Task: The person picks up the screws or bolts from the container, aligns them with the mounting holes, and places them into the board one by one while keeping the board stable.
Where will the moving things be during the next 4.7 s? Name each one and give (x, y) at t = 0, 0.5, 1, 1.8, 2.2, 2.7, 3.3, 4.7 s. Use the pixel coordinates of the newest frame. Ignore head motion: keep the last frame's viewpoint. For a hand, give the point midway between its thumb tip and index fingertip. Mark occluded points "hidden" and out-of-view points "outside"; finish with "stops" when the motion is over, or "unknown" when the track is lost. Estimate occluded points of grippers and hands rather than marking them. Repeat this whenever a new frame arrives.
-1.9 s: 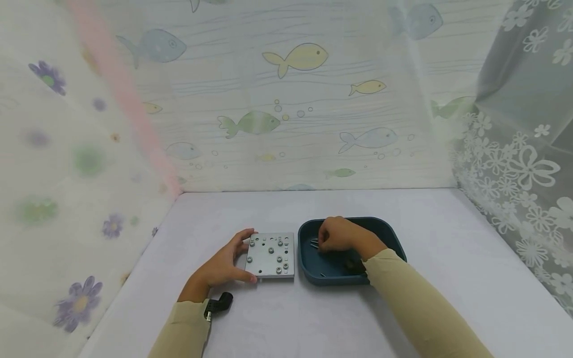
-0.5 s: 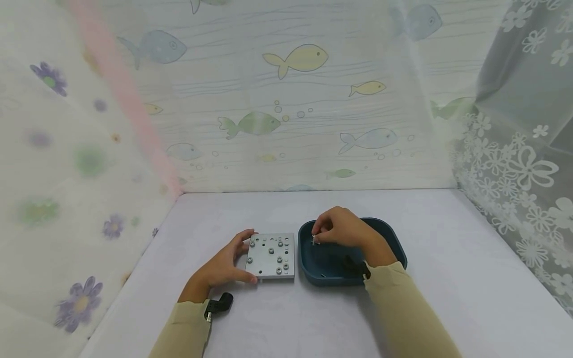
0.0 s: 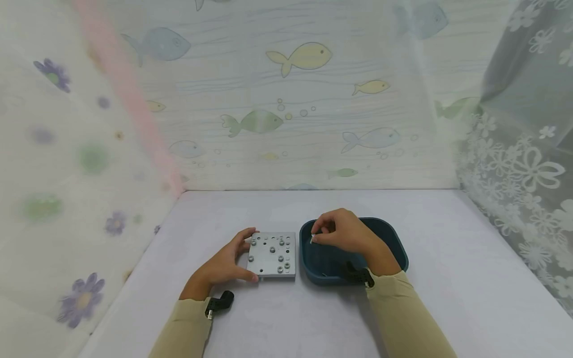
small silver screw: (312, 240) (297, 240) (283, 244) (270, 253) (265, 257) (262, 263) (261, 265) (261, 268)
right hand: (310, 238) (296, 241) (281, 244) (267, 254) (262, 257) (258, 263) (258, 265) (259, 268)

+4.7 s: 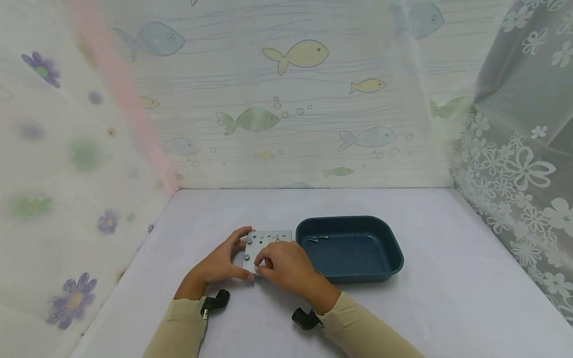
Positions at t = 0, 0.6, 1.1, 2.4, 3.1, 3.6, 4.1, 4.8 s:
right hand: (254, 267) (255, 268) (255, 268) (266, 253) (287, 241) (298, 235) (307, 235) (310, 234)

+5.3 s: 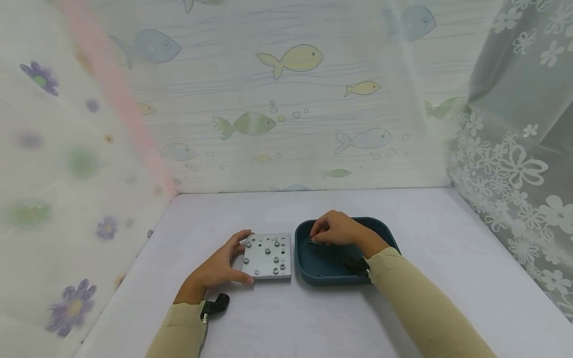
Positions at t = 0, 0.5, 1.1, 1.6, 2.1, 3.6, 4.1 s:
small silver screw: (312, 243) (313, 242) (314, 244) (312, 244) (312, 244) (311, 234) (307, 228)
right hand: (310, 239) (314, 243) (314, 246) (314, 246) (311, 244) (311, 232) (309, 227)

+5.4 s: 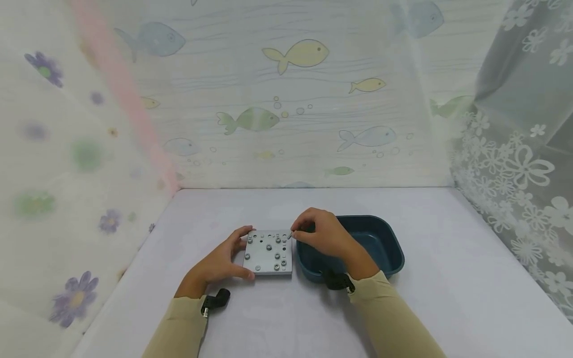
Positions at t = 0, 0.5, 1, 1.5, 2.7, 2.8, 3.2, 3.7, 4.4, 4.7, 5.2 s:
small silver screw: (291, 235) (289, 238) (286, 242) stops
right hand: (291, 234) (287, 239) (284, 242) (283, 244) stops

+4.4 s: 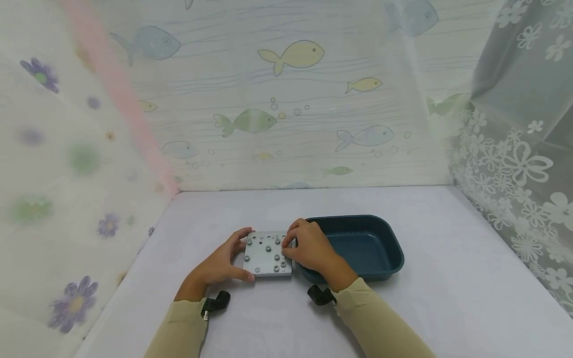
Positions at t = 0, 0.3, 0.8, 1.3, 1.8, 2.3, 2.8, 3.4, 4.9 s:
right hand: (281, 250) (281, 250) (280, 247) (282, 240) (288, 230) (299, 224) (310, 224) (321, 229) (325, 241)

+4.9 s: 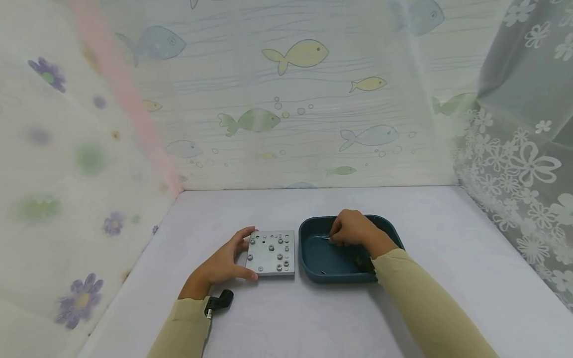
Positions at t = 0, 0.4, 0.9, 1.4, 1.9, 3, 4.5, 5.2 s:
small silver screw: (326, 238) (326, 239) (327, 241) (331, 238) (331, 235) (310, 217) (268, 240) (265, 240)
right hand: (328, 240) (328, 241) (329, 241) (332, 239) (330, 234) (311, 218) (267, 236) (262, 237)

